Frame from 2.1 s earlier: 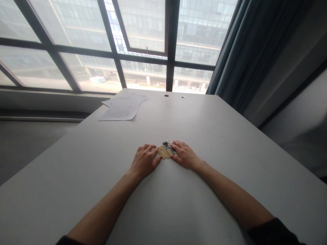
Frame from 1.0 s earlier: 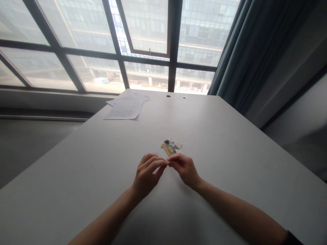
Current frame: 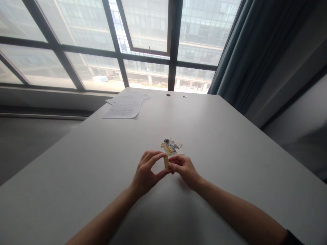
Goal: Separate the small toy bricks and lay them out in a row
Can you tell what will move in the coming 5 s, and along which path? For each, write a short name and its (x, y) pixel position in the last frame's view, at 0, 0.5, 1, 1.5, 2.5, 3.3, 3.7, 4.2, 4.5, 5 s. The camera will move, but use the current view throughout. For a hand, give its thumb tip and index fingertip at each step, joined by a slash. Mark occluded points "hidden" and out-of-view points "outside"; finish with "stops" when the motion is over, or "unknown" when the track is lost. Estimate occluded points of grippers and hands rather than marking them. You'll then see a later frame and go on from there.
wide tan toy plate: (166, 163) (166, 162) (164, 165) (155, 167) (155, 167) (155, 167) (155, 167) (155, 167) (154, 167) (151, 169)
narrow tan toy strip: hidden hidden hidden hidden (163, 151) (163, 159) (162, 166) (158, 167) stops
left hand: (169, 169)/(166, 155) (169, 169)/(167, 157) (166, 171)/(165, 159) (156, 172)/(158, 161) (156, 173)/(157, 161) (157, 162)/(159, 159) (154, 170)/(154, 155) (153, 173)/(156, 161) (153, 172)/(156, 161) (154, 170)/(155, 159)
right hand: (169, 165)/(168, 162) (167, 168)/(170, 164) (166, 169)/(164, 165) (170, 156)/(164, 146) (164, 159)/(161, 149) (169, 156)/(160, 160) (162, 171)/(161, 160) (158, 175)/(158, 160) (158, 174)/(158, 162) (169, 154)/(166, 146)

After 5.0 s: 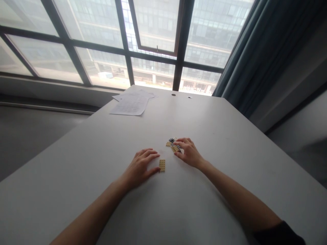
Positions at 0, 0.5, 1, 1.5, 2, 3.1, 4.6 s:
narrow tan toy strip: hidden hidden hidden (166, 149) (167, 157) (166, 165) (166, 165)
left hand: (159, 168)/(160, 157) (158, 168)/(161, 158) (159, 168)/(160, 158) (160, 161)/(161, 153) (160, 158)/(162, 156) (167, 162)/(162, 162) (160, 170)/(162, 159)
right hand: (174, 154)/(172, 145) (175, 155)/(169, 147) (174, 156)/(169, 146) (168, 151)/(162, 148) (172, 155)/(164, 159) (166, 173)/(163, 158) (166, 171)/(165, 159)

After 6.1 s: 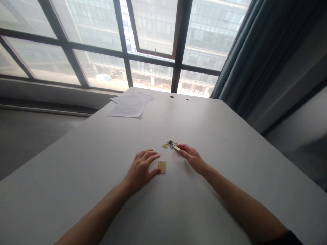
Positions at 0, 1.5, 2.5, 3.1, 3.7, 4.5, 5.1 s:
short tan toy brick: (177, 149) (174, 165) stops
narrow gray toy brick: hidden (177, 150) (179, 149) (173, 156) (180, 160) (178, 163) (177, 162)
left hand: (160, 168)/(161, 157) (161, 174)/(163, 156) (161, 175)/(161, 157) (166, 166)/(167, 156) (170, 172)/(173, 161) (172, 178)/(175, 165) (171, 178)/(175, 165)
right hand: (179, 151)/(176, 147) (175, 169)/(174, 160) (180, 153)/(176, 146) (175, 156)/(170, 153) (180, 164)/(178, 158) (177, 168)/(175, 160) (177, 171)/(173, 156)

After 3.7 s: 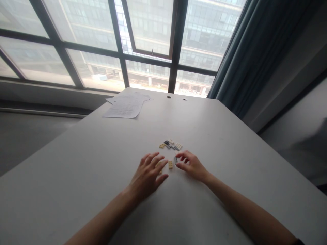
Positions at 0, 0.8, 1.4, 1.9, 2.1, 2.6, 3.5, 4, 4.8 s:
thin gray toy strip: hidden hidden hidden hidden hidden hidden (173, 146) (173, 146) (166, 165)
left hand: (166, 173)/(169, 161) (168, 179)/(172, 166) (167, 179)/(172, 166) (166, 179)/(171, 167) (166, 179)/(171, 167) (167, 178)/(171, 166) (155, 161)/(155, 156) (156, 162)/(156, 157) (166, 170)/(166, 161)
right hand: (176, 165)/(175, 158) (173, 169)/(172, 161) (173, 172)/(170, 157) (173, 170)/(170, 160) (173, 170)/(170, 161) (172, 170)/(170, 162) (176, 148)/(172, 144) (173, 146)/(172, 148) (166, 165)/(166, 165)

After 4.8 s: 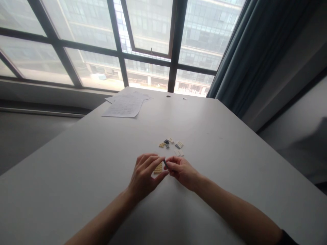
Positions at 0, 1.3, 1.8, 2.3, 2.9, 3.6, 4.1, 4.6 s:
thin gray toy strip: (166, 163) (172, 144) stops
cream white toy plate: (180, 144) (180, 144) (180, 144) (169, 160) (166, 170) (166, 168) (166, 170) (183, 153)
left hand: (166, 169)/(166, 160) (158, 164)/(159, 158) (158, 164)/(159, 158) (163, 167)/(165, 161) (162, 168)/(164, 167) (165, 170)/(165, 165) (166, 173)/(167, 167) (161, 166)/(161, 158)
right hand: (166, 164)/(166, 163) (182, 142)/(175, 137) (184, 146)/(179, 143) (174, 158)/(168, 157) (167, 176)/(169, 165) (169, 172)/(168, 161) (167, 171)/(167, 166) (184, 155)/(183, 149)

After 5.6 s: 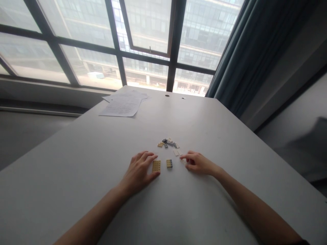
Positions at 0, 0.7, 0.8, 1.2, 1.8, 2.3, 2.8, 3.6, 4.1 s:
short tan toy brick: (169, 163) (169, 163) (169, 163) (168, 164) (162, 165) (160, 164) (159, 165) (164, 164) (164, 164)
narrow gray toy brick: (171, 163) (171, 163) (171, 163) (171, 163) (165, 163) (163, 164) (162, 164) (167, 164) (167, 164)
right hand: (188, 166)/(180, 159) (179, 167)/(176, 160) (178, 168)/(175, 159) (168, 172)/(167, 157) (161, 171)/(162, 162) (158, 172)/(159, 160) (159, 172)/(161, 162) (164, 170)/(166, 161) (174, 166)/(172, 156)

